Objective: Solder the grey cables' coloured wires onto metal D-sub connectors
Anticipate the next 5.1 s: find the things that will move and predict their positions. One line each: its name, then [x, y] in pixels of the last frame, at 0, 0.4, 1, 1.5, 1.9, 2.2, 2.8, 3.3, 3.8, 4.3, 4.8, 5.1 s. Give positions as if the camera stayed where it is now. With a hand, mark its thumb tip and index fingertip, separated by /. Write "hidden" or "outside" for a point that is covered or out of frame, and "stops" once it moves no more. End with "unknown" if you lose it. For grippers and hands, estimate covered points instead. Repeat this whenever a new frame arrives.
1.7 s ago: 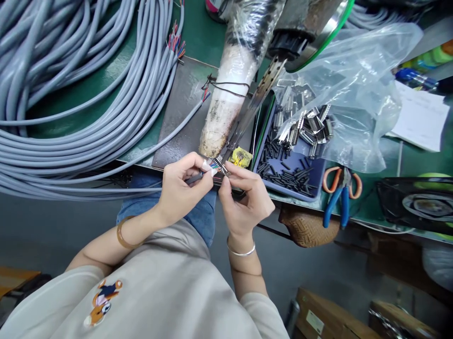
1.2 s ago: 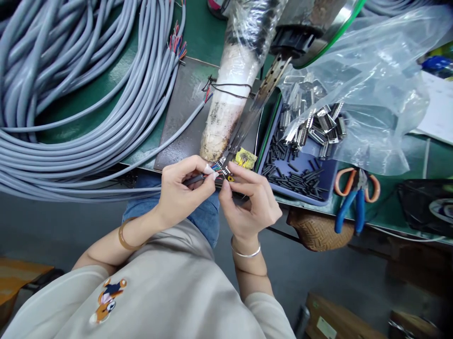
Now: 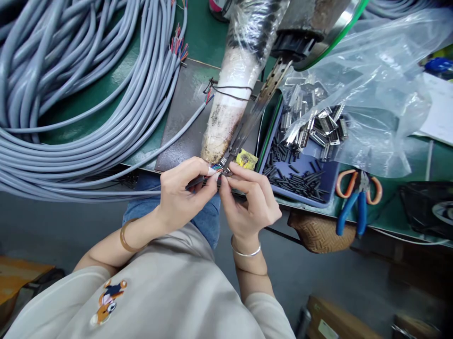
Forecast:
grey cable with coloured wires: [131, 193] [130, 196] [127, 197] [128, 197] [115, 208] [114, 211] [116, 212] [116, 212] [123, 208] [130, 198] [132, 195] [132, 194]
metal D-sub connector: [224, 169] [222, 173] [221, 169] [221, 169] [224, 186] [224, 202] [220, 203] [212, 186] [215, 182] [223, 170] [225, 167] [226, 168]
thin solder wire: hidden hidden hidden hidden hidden hidden hidden [270, 192] [251, 159] [255, 150] [253, 152] [251, 153]
left hand: [217, 175]/[214, 183] [218, 181]/[215, 185] [215, 173]/[217, 177] [216, 175]/[217, 179] [218, 196]/[215, 192] [208, 216]/[216, 206] [210, 210]/[209, 211] [211, 203]/[200, 199] [213, 195]/[204, 195] [212, 179]/[210, 184] [214, 175]/[212, 182] [216, 175]/[214, 182]
right hand: [221, 178]/[223, 185] [223, 185]/[226, 192] [223, 177]/[222, 180] [223, 180]/[220, 182] [227, 199]/[231, 205] [225, 196]/[230, 201] [228, 206]/[226, 201] [275, 231]/[297, 229] [219, 196]/[220, 202] [224, 182]/[226, 188] [224, 178]/[226, 183] [224, 179]/[226, 183]

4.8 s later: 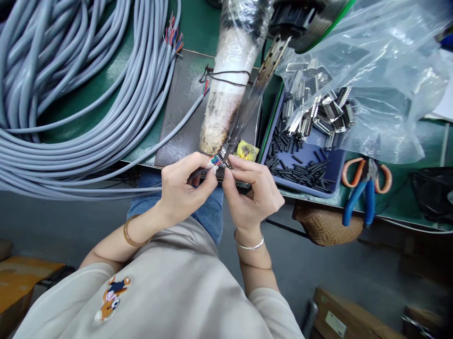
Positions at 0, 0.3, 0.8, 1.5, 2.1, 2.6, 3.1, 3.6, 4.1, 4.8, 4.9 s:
grey cable with coloured wires: [131, 190] [131, 189] [130, 194] [127, 198] [130, 189] [132, 190] [128, 190] [129, 197] [113, 203] [117, 207] [117, 207]
metal D-sub connector: [224, 159] [225, 160] [222, 169] [220, 170] [224, 159] [225, 162] [225, 162] [227, 175] [232, 191] [226, 194] [221, 188]
thin solder wire: [252, 142] [251, 143] [248, 145] [249, 163] [230, 171] [253, 133] [250, 133] [250, 145] [255, 164] [297, 142] [296, 138]
left hand: [214, 168]/[212, 175] [216, 168]/[214, 175] [214, 178]/[216, 178] [212, 180]/[209, 182] [212, 168]/[211, 171] [213, 171]/[215, 175] [214, 171]/[213, 175] [217, 190]/[219, 189] [211, 201]/[214, 192] [216, 211]/[219, 212] [216, 203]/[216, 199]
right hand: [224, 171]/[226, 175] [224, 171]/[226, 175] [232, 176]/[233, 182] [234, 186]/[237, 187] [227, 173]/[228, 180] [228, 175]/[229, 181] [226, 175]/[226, 180] [229, 183]/[231, 187] [229, 197]/[231, 203] [294, 152]/[298, 161] [289, 150]/[296, 159]

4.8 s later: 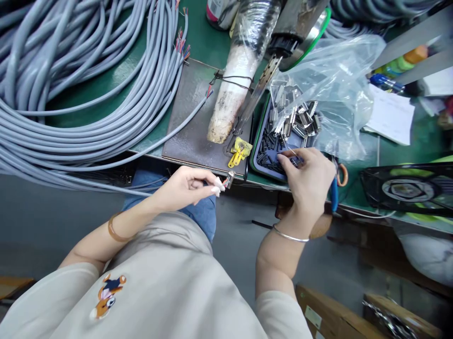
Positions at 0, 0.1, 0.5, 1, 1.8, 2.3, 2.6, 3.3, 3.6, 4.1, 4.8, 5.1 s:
grey cable with coloured wires: [129, 190] [129, 190] [133, 189] [135, 189] [134, 189] [134, 188] [133, 187] [135, 186] [137, 185] [140, 181] stops
metal D-sub connector: [230, 179] [226, 175] [223, 167] [226, 170] [226, 170] [227, 171] [230, 171] [220, 164] [222, 156] [225, 152] stops
thin solder wire: [282, 141] [281, 138] [248, 153] [244, 146] [245, 148] [242, 151] [248, 145] [243, 149] [248, 140] [247, 136] stops
small black sleeve: hidden hidden [234, 177] [227, 176] [230, 175] [213, 180] [223, 186] hidden hidden hidden hidden hidden
left hand: [222, 194]/[223, 196] [221, 187]/[220, 185] [222, 181]/[221, 180] [220, 182]/[222, 183] [219, 182]/[221, 184] [219, 186]/[216, 176] [226, 188]/[223, 190] [225, 175]/[210, 175] [223, 164]/[209, 167] [219, 157]/[215, 162] [221, 155]/[216, 160] [223, 153]/[216, 159]
right hand: [280, 150]/[283, 157] [275, 148]/[281, 156] [244, 174]/[240, 176] [234, 171]/[229, 176] [238, 170]/[233, 179] [214, 178]/[219, 189] [231, 174]/[229, 166] [245, 174]/[247, 172] [230, 172]/[233, 176] [230, 166]/[233, 170] [230, 161]/[232, 162] [230, 157]/[230, 155]

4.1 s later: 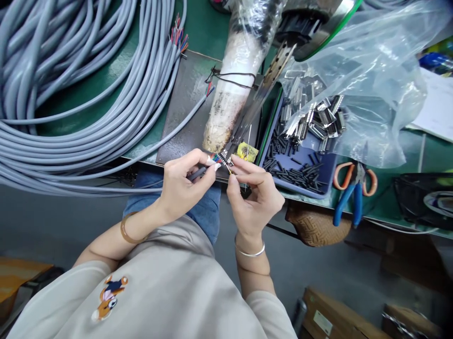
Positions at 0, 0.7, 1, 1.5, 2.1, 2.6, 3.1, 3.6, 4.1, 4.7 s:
grey cable with coloured wires: [131, 190] [129, 189] [128, 189] [128, 191] [127, 193] [127, 196] [117, 201] [104, 197] hidden hidden
metal D-sub connector: [225, 158] [225, 159] [225, 156] [226, 158] [222, 162] [222, 169] [219, 184] [174, 205] hidden hidden
grey cable with coloured wires: [177, 130] [177, 130] [177, 130] [177, 130] [177, 130] [177, 130] [177, 130] [176, 131] [205, 241] [123, 203]
thin solder wire: [248, 143] [249, 139] [249, 141] [247, 144] [247, 145] [246, 157] [290, 187] [287, 177] [310, 145] [242, 165]
left hand: [216, 166]/[211, 172] [218, 165]/[212, 171] [219, 163]/[212, 169] [218, 165]/[212, 171] [218, 171]/[211, 176] [215, 179]/[216, 182] [217, 195]/[206, 197] [171, 142]/[171, 136] [188, 263]/[200, 251] [210, 192]/[199, 183]
right hand: [228, 177]/[231, 182] [228, 171]/[230, 173] [228, 167]/[227, 166] [225, 168]/[227, 171] [224, 175]/[226, 179] [239, 180]/[241, 182] [324, 244]/[379, 262] [269, 200]/[275, 200] [312, 159]/[317, 163] [231, 192]/[225, 188]

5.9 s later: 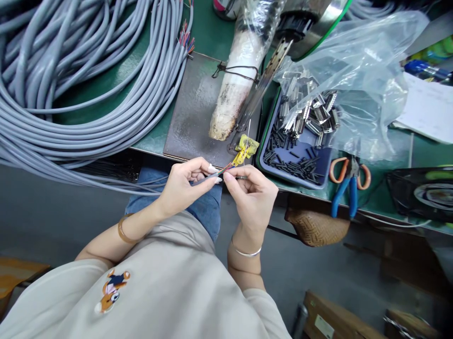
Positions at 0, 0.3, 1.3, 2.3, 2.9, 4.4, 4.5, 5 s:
left hand: [223, 181]/[214, 177] [221, 182]/[222, 179] [223, 176]/[217, 175] [222, 180]/[214, 175] [228, 181]/[215, 178] [226, 185]/[222, 190] [226, 184]/[220, 192] [234, 182]/[213, 180]
right hand: [224, 172]/[222, 177] [223, 173]/[226, 180] [232, 175]/[228, 166] [227, 171]/[224, 176] [223, 173]/[223, 180] [225, 180]/[222, 182] [227, 178]/[224, 181] [238, 172]/[231, 166]

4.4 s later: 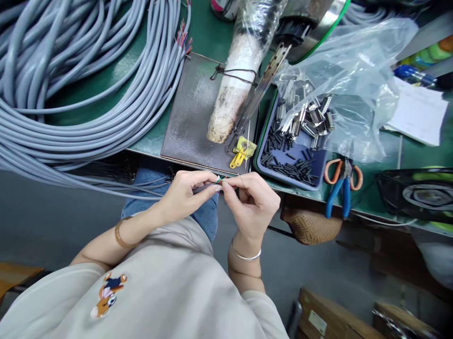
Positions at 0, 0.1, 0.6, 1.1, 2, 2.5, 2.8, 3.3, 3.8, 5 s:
grey cable with coloured wires: [138, 197] [138, 196] [136, 197] [134, 197] [153, 198] [125, 202] [137, 198] [132, 196] [137, 190] [146, 181]
metal D-sub connector: hidden hidden hidden hidden hidden hidden [246, 186] [224, 173] [227, 163] [233, 153]
thin solder wire: [248, 146] [249, 144] [247, 143] [242, 151] [315, 140] [290, 135] [267, 131] [243, 151] [248, 139] [233, 164]
left hand: [224, 188]/[220, 192] [224, 187]/[218, 194] [233, 185]/[211, 183] [232, 189]/[212, 186] [240, 230]/[238, 240] [208, 170]/[196, 170] [231, 190]/[220, 189] [228, 179]/[216, 177] [228, 166]/[211, 170] [232, 155]/[218, 164]
right hand: [223, 182]/[221, 184] [225, 180]/[222, 183] [236, 175]/[229, 168] [249, 175]/[239, 182] [316, 164]/[319, 166] unknown

